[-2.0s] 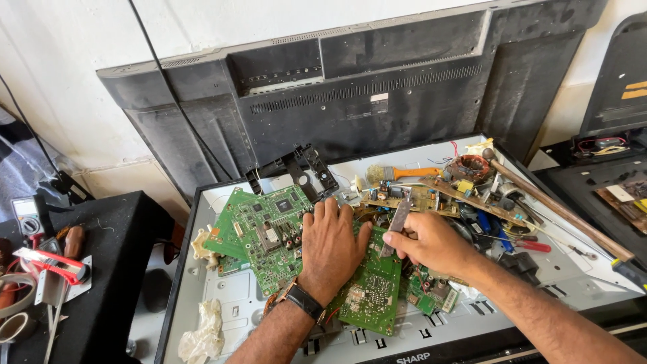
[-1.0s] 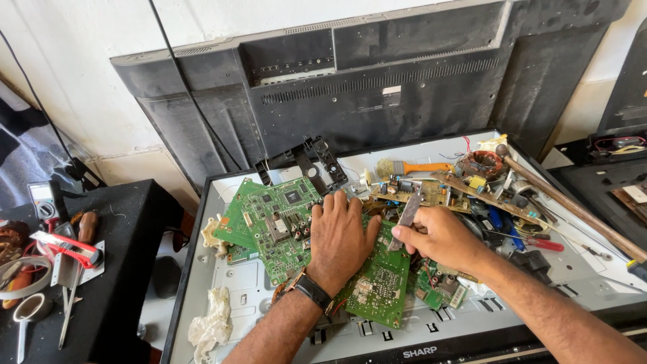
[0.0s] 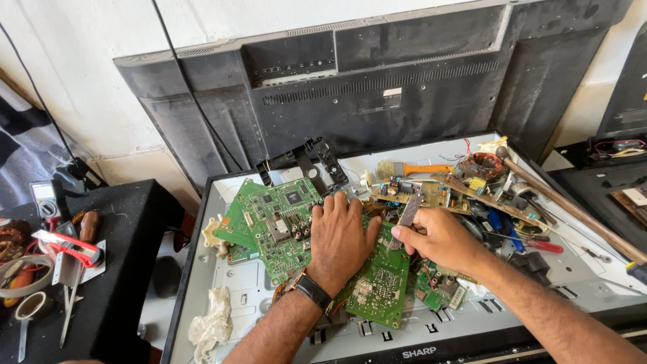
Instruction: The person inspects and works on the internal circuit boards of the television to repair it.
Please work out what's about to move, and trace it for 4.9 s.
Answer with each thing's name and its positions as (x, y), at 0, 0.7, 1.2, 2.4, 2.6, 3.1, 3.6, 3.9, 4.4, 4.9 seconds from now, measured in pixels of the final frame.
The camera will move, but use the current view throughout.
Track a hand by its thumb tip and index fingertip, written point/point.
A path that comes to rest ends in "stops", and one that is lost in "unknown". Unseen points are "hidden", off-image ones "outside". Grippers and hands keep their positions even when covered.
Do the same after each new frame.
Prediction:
flat metal scraper blade: (405, 220) (408, 216) (407, 219) (409, 216) (410, 214) (408, 223) (416, 212) (411, 215) (405, 215) (406, 223)
right hand: (398, 233)/(406, 250) (404, 228)/(405, 239) (403, 232)/(404, 240) (402, 226)/(410, 246) (405, 226)/(415, 246) (399, 235)/(416, 258) (408, 221)/(419, 242) (403, 225)/(416, 250) (399, 228)/(411, 248) (397, 233)/(411, 256)

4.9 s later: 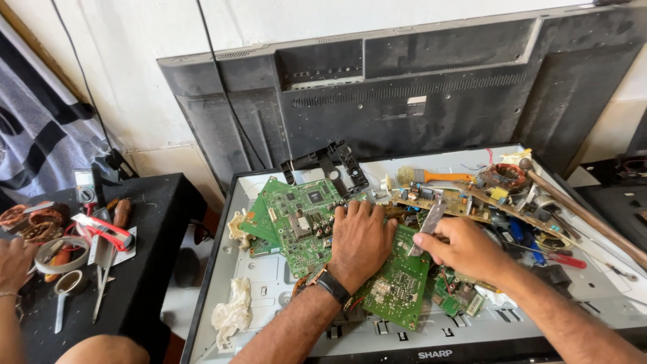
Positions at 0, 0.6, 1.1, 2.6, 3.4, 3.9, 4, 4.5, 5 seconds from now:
right hand: (419, 237)/(433, 261) (427, 237)/(436, 254) (425, 236)/(438, 257) (420, 244)/(435, 265) (418, 232)/(416, 237) (419, 230)/(419, 241) (416, 235)/(420, 247) (420, 236)/(423, 249) (419, 233)/(425, 250)

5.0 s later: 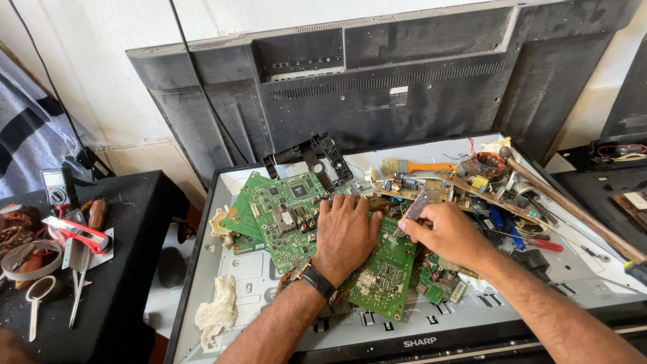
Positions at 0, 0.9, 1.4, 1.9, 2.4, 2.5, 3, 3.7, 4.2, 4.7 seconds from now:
flat metal scraper blade: (413, 210) (411, 216) (414, 219) (416, 222) (421, 217) (420, 216) (400, 235) (362, 222) (365, 225) (364, 229)
yellow-handled paintbrush: (462, 269) (462, 269) (462, 269) (462, 269) (462, 269) (462, 269) (462, 269) (478, 262) (431, 264) (446, 227)
left hand: (381, 212)/(365, 212) (381, 216)/(366, 213) (383, 215)/(368, 214) (383, 214)/(366, 215) (377, 212)/(363, 214) (379, 212)/(367, 208) (401, 225)/(403, 226) (363, 196)/(359, 212) (366, 198)/(361, 213) (367, 202)/(362, 216)
right hand: (404, 224)/(410, 241) (405, 229)/(417, 247) (402, 231)/(416, 247) (405, 233)/(411, 244) (412, 228)/(421, 245) (411, 226)/(423, 246) (389, 251)/(406, 264) (492, 273)/(491, 259) (449, 282)/(441, 257) (456, 245)/(456, 224)

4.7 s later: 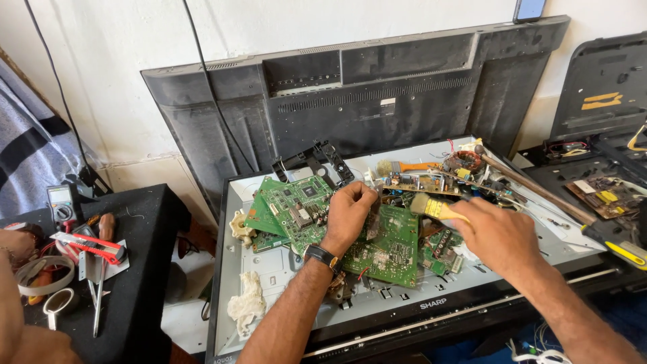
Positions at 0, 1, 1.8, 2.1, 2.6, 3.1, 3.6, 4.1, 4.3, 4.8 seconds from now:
flat metal scraper blade: (373, 216) (374, 217) (373, 220) (373, 222) (379, 219) (381, 207) (391, 194) (393, 197) (392, 197) (393, 203)
yellow-handled paintbrush: (443, 210) (422, 231) (421, 231) (460, 217) hidden hidden hidden hidden hidden hidden
left hand: (374, 193)/(371, 205) (374, 194)/(374, 205) (375, 196)/(376, 205) (374, 196)/(373, 209) (377, 195)/(380, 205) (377, 183)/(382, 193) (370, 190)/(381, 185) (377, 213)/(379, 204) stops
right hand: (452, 225)/(450, 208) (433, 243)/(430, 228) (436, 245)/(430, 229) (471, 228)/(471, 219) (424, 211)/(423, 207) (375, 214)/(382, 219) (392, 203)/(400, 212) (394, 208)/(403, 218) (394, 207)/(400, 216) (394, 218)/(397, 223)

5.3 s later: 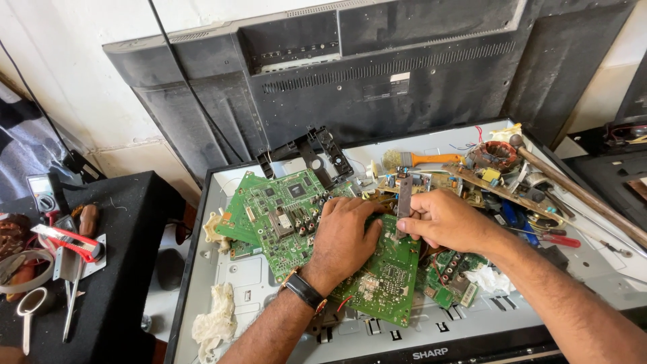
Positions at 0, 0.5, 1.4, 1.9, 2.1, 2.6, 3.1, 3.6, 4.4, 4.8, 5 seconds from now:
right hand: (402, 224)/(404, 230) (397, 226)/(405, 231) (395, 230)/(410, 234) (396, 226)/(407, 231) (397, 230)/(407, 234) (395, 220)/(412, 228) (402, 221)/(405, 228) (402, 221)/(406, 228) (399, 229)/(419, 229) stops

